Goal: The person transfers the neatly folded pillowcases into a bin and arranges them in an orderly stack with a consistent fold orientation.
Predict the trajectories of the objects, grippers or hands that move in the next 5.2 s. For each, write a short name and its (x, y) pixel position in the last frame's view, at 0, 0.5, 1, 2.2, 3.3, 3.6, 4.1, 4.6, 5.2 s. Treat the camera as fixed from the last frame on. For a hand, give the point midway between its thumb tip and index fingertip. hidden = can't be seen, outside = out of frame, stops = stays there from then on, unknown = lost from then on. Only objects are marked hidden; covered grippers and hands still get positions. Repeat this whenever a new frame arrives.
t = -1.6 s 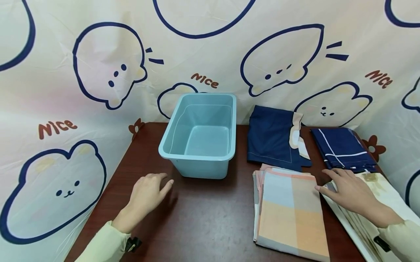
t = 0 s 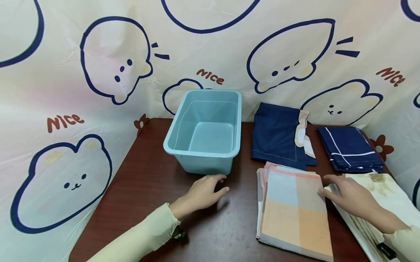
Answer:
left hand: (223, 183) (238, 186) (250, 191) (259, 191) (260, 191) (258, 188) (266, 195) (264, 203) (265, 206)
right hand: (317, 185) (319, 184) (318, 192) (317, 195) (314, 199) (313, 200) (311, 200) (315, 201) (317, 202)

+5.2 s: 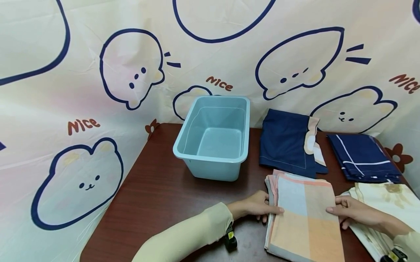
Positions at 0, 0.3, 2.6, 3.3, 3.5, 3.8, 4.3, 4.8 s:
folded pastel plaid pillowcase: (304, 216) (304, 216) (306, 214) (306, 207) (307, 205) (308, 202) (307, 197) (305, 194)
left hand: (273, 213) (272, 214) (275, 202) (273, 194) (274, 193) (276, 189) (275, 183) (273, 181)
right hand: (328, 210) (326, 210) (331, 208) (328, 200) (325, 197) (326, 192) (324, 187) (325, 186)

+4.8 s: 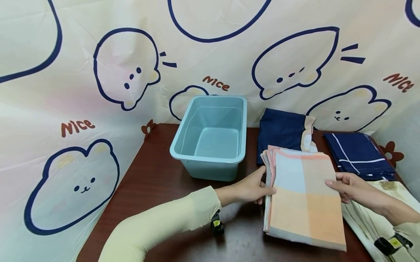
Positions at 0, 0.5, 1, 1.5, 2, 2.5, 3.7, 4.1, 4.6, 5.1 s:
folded pastel plaid pillowcase: (303, 194) (301, 188) (299, 184) (297, 179) (295, 176) (291, 171) (273, 156) (266, 152) (257, 148) (250, 144)
left hand: (270, 181) (269, 176) (266, 172) (264, 168) (260, 163) (256, 160) (240, 142) (234, 138) (226, 134) (219, 129)
right hand: (321, 185) (319, 179) (318, 174) (317, 170) (315, 164) (309, 158) (293, 145) (285, 139) (276, 135) (269, 129)

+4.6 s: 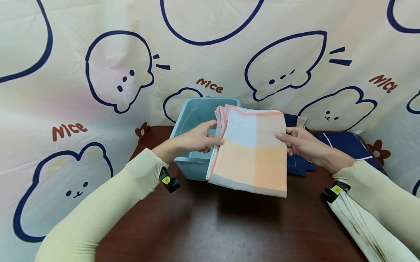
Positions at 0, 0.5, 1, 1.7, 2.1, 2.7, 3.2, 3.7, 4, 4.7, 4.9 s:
folded pastel plaid pillowcase: (251, 148) (244, 144) (237, 141) (228, 136) (224, 132) (216, 128) (211, 125) (207, 122) (206, 121) (207, 124) (208, 125)
left hand: (220, 135) (214, 130) (208, 128) (201, 124) (197, 121) (190, 117) (186, 115) (184, 111) (183, 110) (186, 114) (187, 115)
right hand: (269, 135) (262, 130) (256, 128) (248, 122) (243, 118) (235, 116) (230, 114) (225, 111) (223, 111) (223, 117) (223, 117)

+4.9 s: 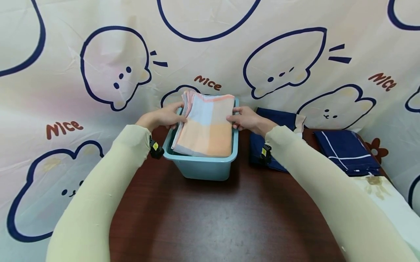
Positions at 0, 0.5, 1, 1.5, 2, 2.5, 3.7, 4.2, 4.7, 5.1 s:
folded pastel plaid pillowcase: (206, 124) (208, 126) (207, 129) (206, 130) (206, 130) (221, 141) stops
left hand: (184, 113) (184, 117) (184, 120) (183, 120) (184, 123) (184, 123) (191, 125) (195, 128) (201, 135) (204, 140)
right hand: (221, 115) (223, 117) (223, 119) (223, 120) (223, 120) (221, 121) (230, 117) (238, 121) (247, 131) (254, 136)

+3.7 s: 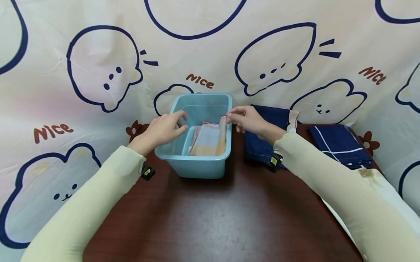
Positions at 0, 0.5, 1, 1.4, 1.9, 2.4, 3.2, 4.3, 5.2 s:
left hand: (184, 124) (187, 128) (193, 135) (197, 139) (203, 143) (211, 145) (230, 148) (265, 160) (266, 164)
right hand: (223, 115) (231, 119) (239, 128) (247, 134) (258, 141) (267, 144) (275, 145) (284, 140) (292, 142)

